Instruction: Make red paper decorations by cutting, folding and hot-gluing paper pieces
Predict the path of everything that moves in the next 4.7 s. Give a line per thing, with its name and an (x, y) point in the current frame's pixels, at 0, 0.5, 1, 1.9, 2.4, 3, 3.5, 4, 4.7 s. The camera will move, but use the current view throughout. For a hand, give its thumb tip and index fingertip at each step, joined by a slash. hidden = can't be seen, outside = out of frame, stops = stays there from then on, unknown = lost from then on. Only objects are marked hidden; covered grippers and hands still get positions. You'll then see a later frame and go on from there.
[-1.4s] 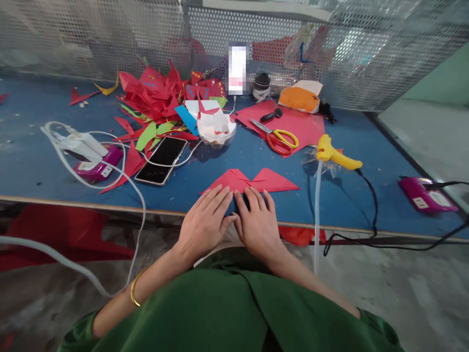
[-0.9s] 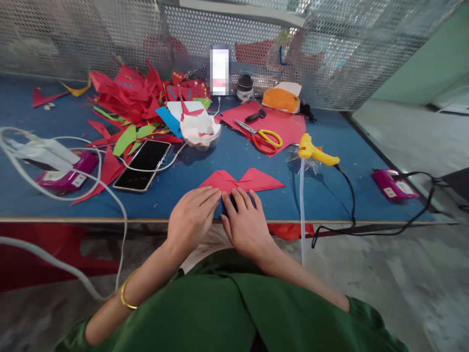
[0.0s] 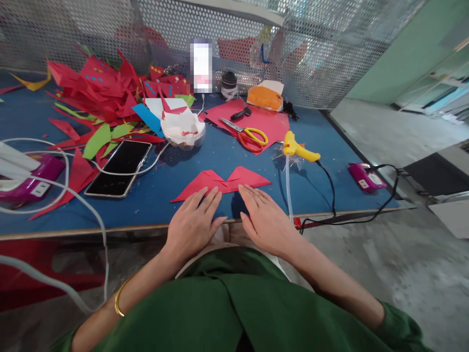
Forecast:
left hand: (224, 217)/(222, 193) (223, 214)/(222, 193) (225, 208)/(222, 194) (224, 188)/(224, 191) (221, 184)/(221, 191) (222, 182)/(221, 187) (243, 203)/(234, 187) (245, 205)/(237, 186) (256, 207)/(243, 192)
right hand: (240, 214)/(234, 191) (252, 209)/(248, 188) (260, 191)/(252, 186) (237, 185)/(236, 188) (238, 182)/(236, 186) (235, 184)/(237, 184) (235, 183)/(238, 185) (248, 181)/(249, 183) (255, 180)/(255, 182)

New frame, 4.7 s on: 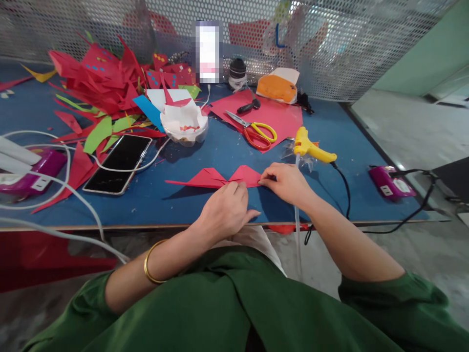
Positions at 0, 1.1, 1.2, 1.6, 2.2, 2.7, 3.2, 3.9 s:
left hand: (259, 212)/(246, 193) (266, 215)/(253, 184) (267, 215)/(253, 184) (264, 210)/(253, 184) (258, 207)/(253, 184) (226, 192)/(234, 187) (215, 187)/(215, 191) (204, 183)/(205, 189)
right hand: (260, 180)/(260, 183) (270, 178)/(272, 182) (272, 177)/(273, 181) (281, 171)/(278, 174) (263, 203)/(264, 180) (242, 209)/(239, 187) (229, 213)/(233, 188) (219, 215)/(222, 188)

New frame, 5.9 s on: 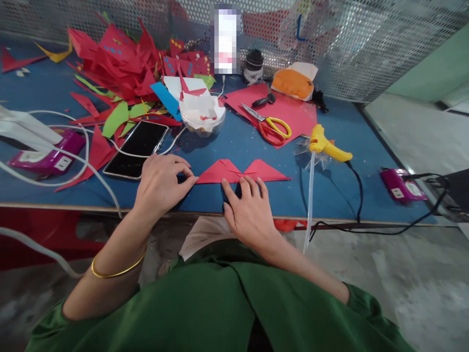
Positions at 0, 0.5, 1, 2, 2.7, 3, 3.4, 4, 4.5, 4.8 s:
left hand: (195, 174)/(189, 181) (225, 206)/(226, 183) (213, 206)/(215, 181) (223, 207)/(221, 183) (231, 202)/(229, 181) (230, 202)/(228, 182) (229, 201)/(228, 180) (228, 200)/(227, 180) (229, 198)/(228, 179) (228, 186)/(227, 182)
right hand: (224, 203)/(224, 180) (224, 205)/(224, 181) (225, 204)/(224, 180) (228, 204)/(228, 179) (236, 203)/(231, 181) (233, 205)/(235, 182) (247, 201)/(247, 182) (279, 190)/(281, 178) (258, 184)/(253, 178) (247, 180)/(246, 183)

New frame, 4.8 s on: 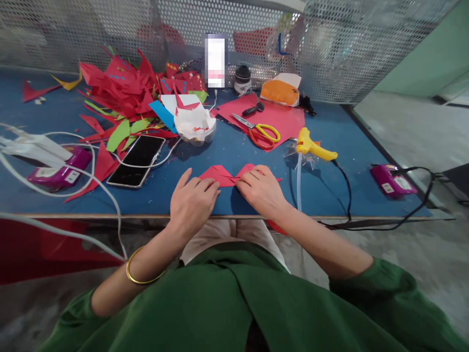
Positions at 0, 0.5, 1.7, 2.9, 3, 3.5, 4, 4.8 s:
left hand: (219, 189)/(219, 186) (225, 181)/(226, 185) (237, 187)/(234, 184) (252, 203)/(240, 183) (254, 203)/(244, 181) (261, 205)/(245, 187) (262, 203)/(250, 184) (260, 201)/(252, 181)
right hand: (238, 183)/(238, 186) (239, 181)/(237, 183) (241, 178)/(238, 181) (256, 176)/(254, 174) (256, 176)/(253, 174) (261, 177)/(258, 174) (264, 175)/(263, 171) (267, 187)/(260, 175)

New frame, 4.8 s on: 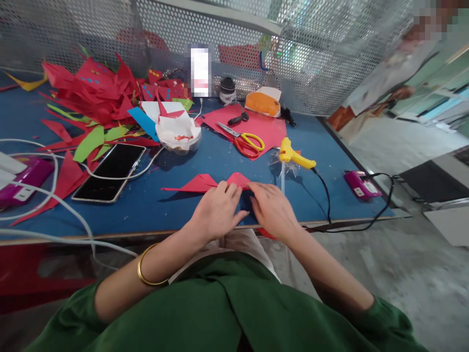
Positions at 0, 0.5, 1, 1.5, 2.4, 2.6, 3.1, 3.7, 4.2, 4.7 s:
left hand: (248, 211)/(239, 191) (241, 207)/(239, 189) (228, 207)/(230, 196) (210, 188)/(207, 194) (202, 187)/(198, 193) (203, 187)/(198, 193) (200, 188)/(195, 193) (194, 187)/(189, 193) (175, 183)/(171, 189) (194, 210)/(198, 194)
right hand: (254, 197)/(247, 185) (254, 203)/(257, 185) (232, 211)/(229, 190) (222, 213)/(226, 191) (210, 214)/(213, 191) (209, 214)/(210, 191) (206, 214)/(207, 192) (205, 214)/(205, 192) (201, 216)/(200, 193) (202, 216)/(200, 194)

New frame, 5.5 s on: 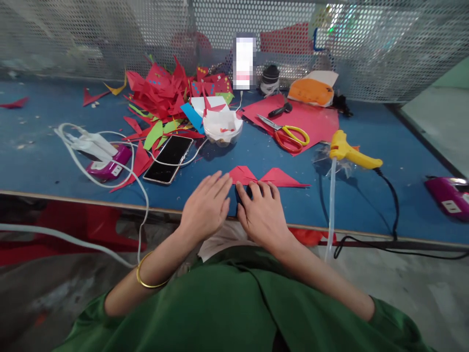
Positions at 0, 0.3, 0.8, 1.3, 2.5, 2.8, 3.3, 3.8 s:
yellow hot glue gun: (350, 153) (350, 153) (350, 153) (350, 153) (336, 128) (331, 119) (298, 174) (291, 178)
left hand: (226, 199)/(233, 181) (233, 201)/(236, 185) (254, 206)/(250, 185) (250, 184)/(251, 181) (247, 177)/(249, 181) (247, 176)/(250, 180) (248, 179)/(253, 181) (250, 181)/(254, 184)
right hand: (239, 204)/(238, 183) (251, 203)/(254, 184) (264, 201)/(266, 184) (297, 189)/(291, 172) unknown

